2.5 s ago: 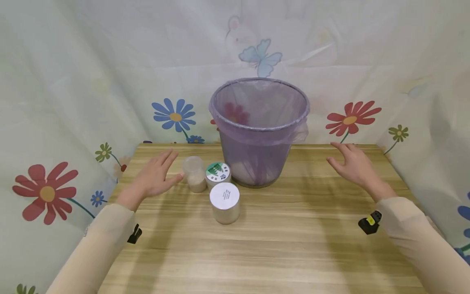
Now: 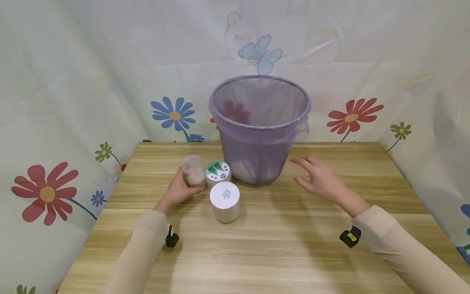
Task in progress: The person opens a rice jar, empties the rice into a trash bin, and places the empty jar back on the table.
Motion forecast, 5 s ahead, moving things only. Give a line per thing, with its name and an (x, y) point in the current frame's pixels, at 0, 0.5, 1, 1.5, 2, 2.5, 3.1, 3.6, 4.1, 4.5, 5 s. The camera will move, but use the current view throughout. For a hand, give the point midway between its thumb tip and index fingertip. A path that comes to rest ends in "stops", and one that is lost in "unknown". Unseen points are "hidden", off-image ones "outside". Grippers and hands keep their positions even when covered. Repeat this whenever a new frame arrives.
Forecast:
clear plastic rice jar: (195, 174) (194, 174) (193, 173) (190, 171) (189, 168) (190, 167) (203, 168) (218, 171) (228, 175) (235, 175) (242, 172)
clear plastic jar lid: (192, 163) (192, 163) (191, 164) (189, 161) (189, 157) (194, 156) (210, 158) (228, 164) (242, 167) (250, 169) (258, 167)
left hand: (201, 176) (202, 176) (202, 176) (198, 176) (195, 172) (196, 171) (206, 173) (219, 177) (228, 178) (234, 178) (241, 176)
right hand: (295, 169) (291, 170) (287, 172) (285, 172) (279, 171) (270, 169) (262, 170) (257, 168) (253, 170) (251, 171) (255, 166)

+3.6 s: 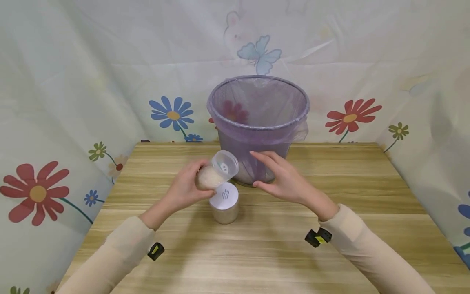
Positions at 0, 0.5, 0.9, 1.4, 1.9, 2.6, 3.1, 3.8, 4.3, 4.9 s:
clear plastic rice jar: (217, 171) (227, 175) (234, 176) (241, 173) (247, 173) stops
clear plastic jar lid: (226, 164) (240, 168) (248, 170) (256, 167) (263, 167) (266, 167) (267, 168) stops
left hand: (217, 177) (226, 178) (233, 179) (239, 177) (244, 176) stops

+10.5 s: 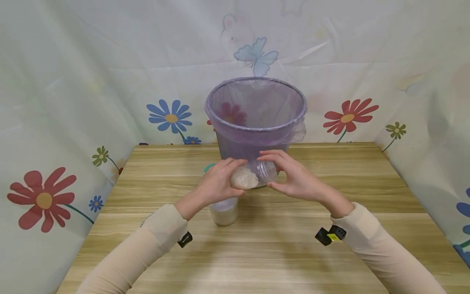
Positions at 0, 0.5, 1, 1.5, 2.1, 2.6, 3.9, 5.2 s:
clear plastic jar lid: (269, 170) (270, 168) (271, 169) (270, 169) (271, 170) (272, 168) (284, 169) (295, 172)
right hand: (266, 171) (267, 165) (268, 168) (266, 170) (268, 174) (270, 169) (281, 170) (291, 170)

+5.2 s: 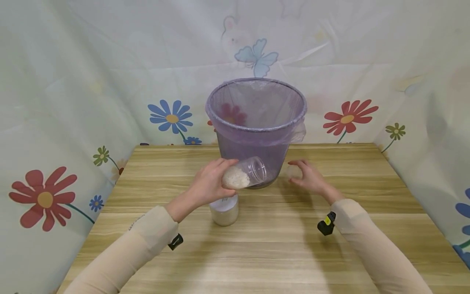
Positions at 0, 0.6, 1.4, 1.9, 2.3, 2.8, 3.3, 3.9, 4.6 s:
clear plastic rice jar: (245, 173) (242, 173) (227, 169) (223, 167) (219, 167) (213, 166) (204, 162) (192, 152) hidden
clear plastic jar lid: (295, 172) (300, 171) (303, 175) (304, 176) stops
left hand: (241, 176) (239, 176) (225, 172) (220, 171) (217, 170) (212, 169) (203, 166) (192, 156) unknown
right hand: (291, 170) (298, 168) (302, 172) (302, 173) (306, 167) (311, 156) (311, 139) (311, 123) unknown

